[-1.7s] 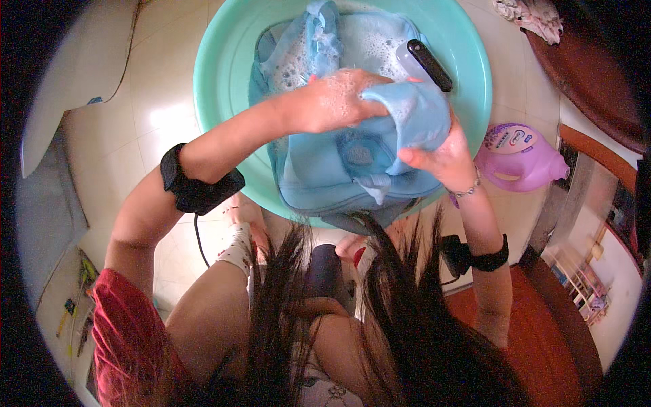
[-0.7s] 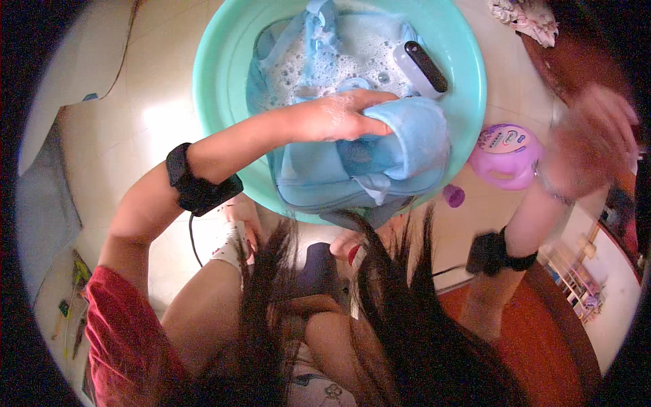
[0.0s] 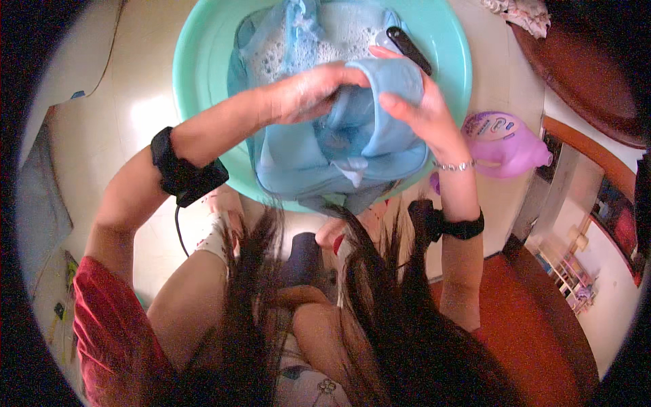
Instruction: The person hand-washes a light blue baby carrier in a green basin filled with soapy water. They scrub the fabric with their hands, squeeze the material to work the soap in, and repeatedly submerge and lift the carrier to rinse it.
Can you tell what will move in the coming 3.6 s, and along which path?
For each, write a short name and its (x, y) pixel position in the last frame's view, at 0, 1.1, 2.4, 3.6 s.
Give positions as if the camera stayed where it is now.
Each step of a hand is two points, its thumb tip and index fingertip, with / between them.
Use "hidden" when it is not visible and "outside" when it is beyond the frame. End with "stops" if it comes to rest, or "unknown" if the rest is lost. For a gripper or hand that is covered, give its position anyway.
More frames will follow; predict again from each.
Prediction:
left hand: (370, 83)/(381, 88) (408, 134)/(400, 113) (408, 126)/(411, 101) (407, 144)/(404, 112)
right hand: (378, 98)/(381, 58) (366, 94)/(340, 51) (352, 79)/(354, 68) (356, 78)/(349, 63)

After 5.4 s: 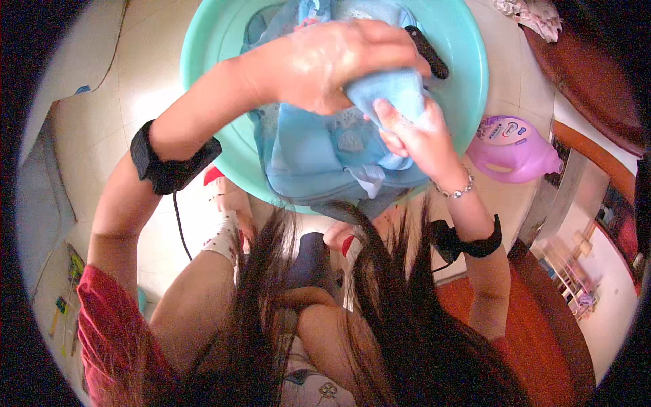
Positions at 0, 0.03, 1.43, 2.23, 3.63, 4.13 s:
light blue padded baby carrier: (342, 116) (342, 118) (342, 112) (342, 105) (331, 102) (328, 109)
left hand: (356, 91)/(418, 69) (360, 95)/(421, 77) (336, 36)/(328, 26) (329, 70)/(302, 49) (321, 138)/(358, 64) (331, 103)/(349, 79)
right hand: (374, 110)/(373, 115) (374, 111)/(373, 114) (414, 110)/(385, 106) (403, 97)/(419, 86) (355, 115)/(364, 87) (347, 95)/(368, 71)

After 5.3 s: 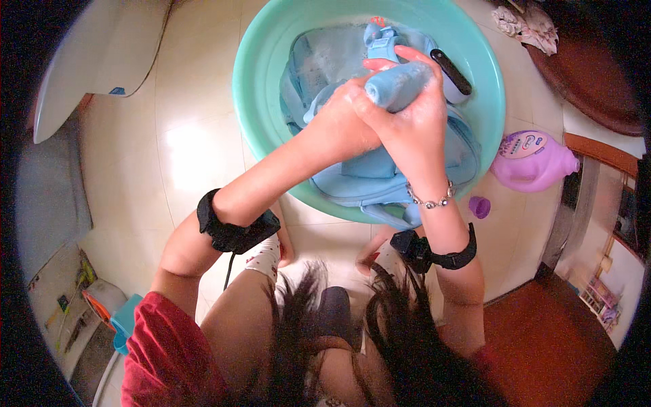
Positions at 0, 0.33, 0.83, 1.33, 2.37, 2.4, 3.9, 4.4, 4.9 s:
light blue padded baby carrier: (376, 118) (369, 121) (380, 134) (389, 141) (386, 137) (386, 137) (386, 134) (378, 137) (372, 135)
left hand: (398, 119)/(404, 92) (396, 139)/(408, 114) (412, 153)/(410, 150) (419, 136)/(411, 130) (398, 180)/(400, 167) (395, 182)/(401, 167) (373, 91)/(355, 25) (350, 210)/(391, 149) (389, 159)/(395, 138)
right hand: (354, 94)/(397, 54) (353, 96)/(373, 30) (380, 107)/(360, 30) (342, 114)/(328, 98) (396, 154)/(344, 76) (393, 160)/(333, 82) (366, 171)/(370, 153) (376, 175)/(382, 161) (401, 134)/(414, 127)

